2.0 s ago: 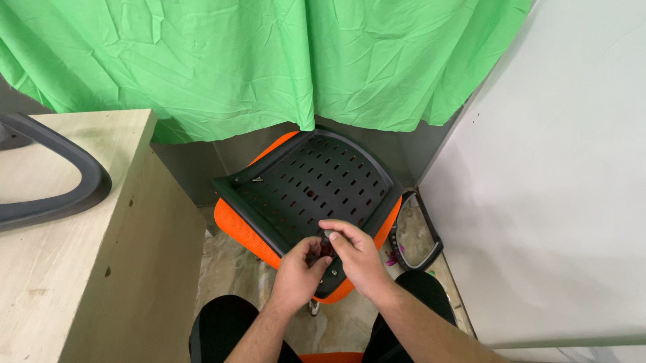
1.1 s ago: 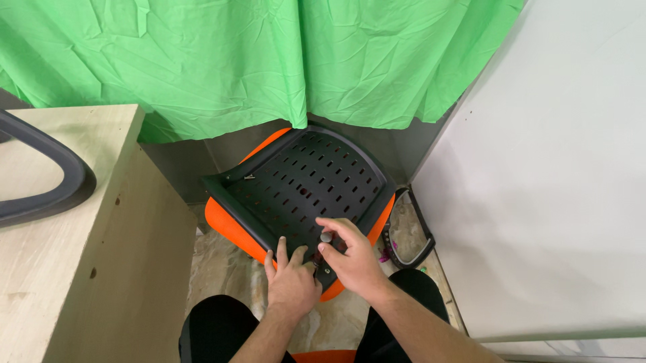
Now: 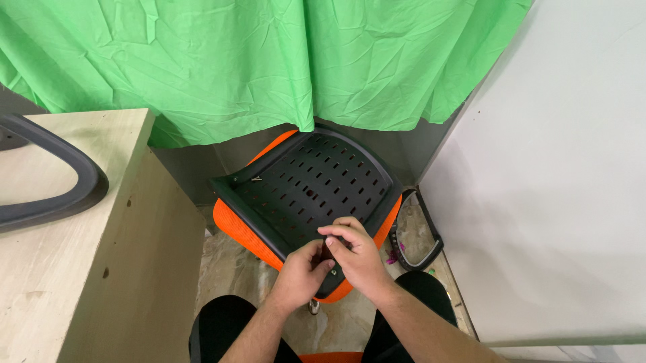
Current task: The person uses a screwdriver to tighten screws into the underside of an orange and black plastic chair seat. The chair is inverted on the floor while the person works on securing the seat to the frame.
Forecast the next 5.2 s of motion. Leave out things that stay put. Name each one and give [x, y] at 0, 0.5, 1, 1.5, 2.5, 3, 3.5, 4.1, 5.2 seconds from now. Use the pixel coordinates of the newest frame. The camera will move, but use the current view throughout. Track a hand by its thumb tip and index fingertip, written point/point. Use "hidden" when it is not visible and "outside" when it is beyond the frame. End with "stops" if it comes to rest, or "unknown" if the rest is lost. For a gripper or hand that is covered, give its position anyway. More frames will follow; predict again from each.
red and black screwdriver: [327, 248] [324, 244] [326, 245] [326, 243] [326, 243] [332, 239] [351, 243] [363, 244] [364, 246]
left hand: [330, 264]/[329, 252] [326, 256]/[326, 242] [329, 261]/[324, 247] [327, 257]/[324, 243] [329, 257]/[324, 244] [328, 272]/[323, 249] [316, 279]/[314, 278] [326, 286]/[326, 280] [330, 284]/[331, 283]
right hand: [330, 240]/[319, 231] [334, 236]/[320, 226] [328, 240]/[321, 226] [332, 236]/[322, 228] [327, 246]/[317, 233] [329, 255]/[331, 218] [344, 250]/[354, 233] [355, 251]/[363, 239] [354, 253]/[364, 239]

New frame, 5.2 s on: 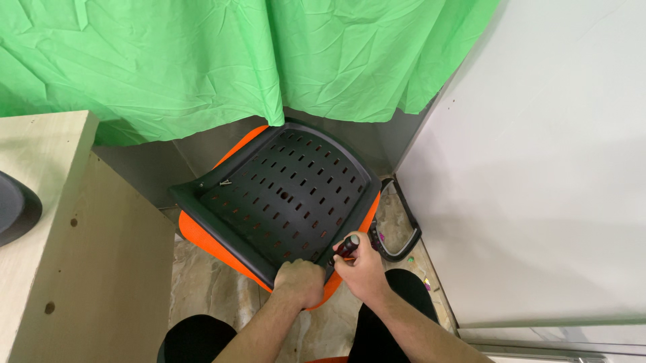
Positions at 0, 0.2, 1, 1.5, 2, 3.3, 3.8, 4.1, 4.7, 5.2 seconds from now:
red and black screwdriver: [345, 248] [345, 247] [353, 243] [354, 243] [352, 243] [327, 251] [322, 255] [325, 252] [316, 256] [321, 247]
left hand: [311, 290]/[313, 288] [312, 287]/[312, 286] [312, 297]/[309, 288] [313, 298]/[310, 291] [312, 300]/[311, 294] [325, 264]/[325, 251] [325, 262]/[319, 256] [327, 266]/[322, 256] [324, 264]/[318, 251] [319, 259]/[319, 243]
right hand: [335, 257]/[345, 241] [335, 257]/[344, 241] [343, 248]/[352, 239] [343, 250]/[353, 239] [342, 251]/[351, 241] [326, 258]/[321, 240] [327, 251]/[317, 232] [330, 254]/[317, 231] [319, 252]/[309, 235] [327, 244]/[317, 231]

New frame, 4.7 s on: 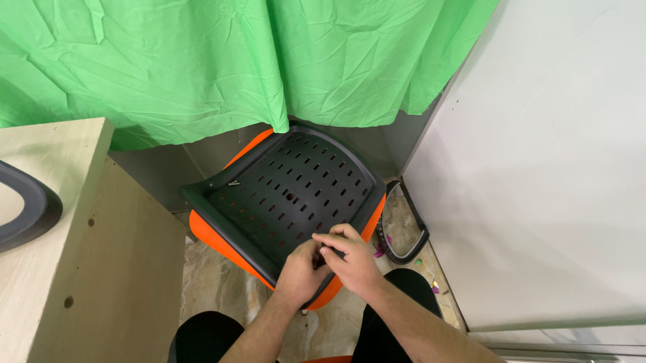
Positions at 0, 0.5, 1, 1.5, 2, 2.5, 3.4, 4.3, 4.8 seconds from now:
right hand: [325, 251]/[315, 235] [332, 243]/[323, 231] [333, 240]/[326, 230] [328, 243]/[322, 234] stops

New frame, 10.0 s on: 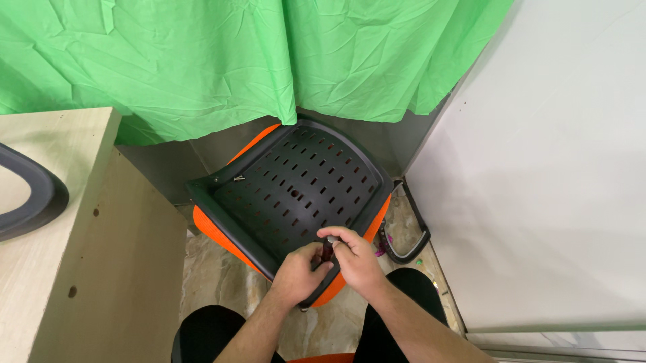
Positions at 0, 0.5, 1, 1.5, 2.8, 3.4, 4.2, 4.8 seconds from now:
left hand: [330, 267]/[325, 252] [314, 275]/[316, 276] [313, 276]/[313, 273] [321, 277]/[315, 272] [302, 278]/[304, 272] [297, 284]/[303, 281] [306, 285]/[306, 275] [305, 279]/[287, 255]
right hand: [334, 243]/[320, 233] [339, 248]/[326, 238] [337, 246]/[325, 231] [335, 249]/[329, 226] [333, 252]/[331, 235] [330, 254]/[328, 239] [331, 253]/[334, 239] [326, 265]/[324, 248]

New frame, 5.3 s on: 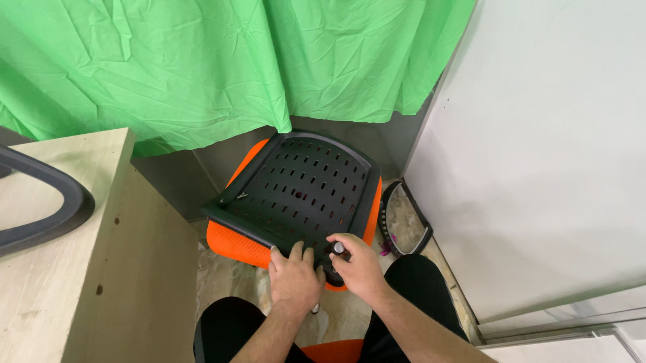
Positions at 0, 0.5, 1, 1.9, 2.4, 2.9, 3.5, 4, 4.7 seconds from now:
red and black screwdriver: [335, 249] [359, 243] [327, 249] [310, 245] [356, 227] [336, 242] [342, 235] stops
black perforated plastic chair panel: [300, 199] [310, 196] [301, 200] [300, 201] [314, 197] [321, 193] [317, 191] stops
orange swivel chair seat: [294, 219] [307, 217] [298, 218] [300, 219] [306, 220] [310, 218] [302, 215] stops
left hand: [320, 271]/[307, 252] [344, 272]/[344, 240] [313, 253]/[299, 234] [288, 265]/[280, 239] [331, 264]/[327, 239] [342, 273]/[328, 256] [316, 256]/[310, 239] [315, 254]/[312, 251] [315, 256]/[314, 252]
right hand: [332, 257]/[330, 240] [355, 248]/[354, 231] [325, 256]/[319, 236] [304, 252]/[302, 236] [352, 231]/[353, 215] [334, 252]/[331, 236] [339, 242]/[337, 226] stops

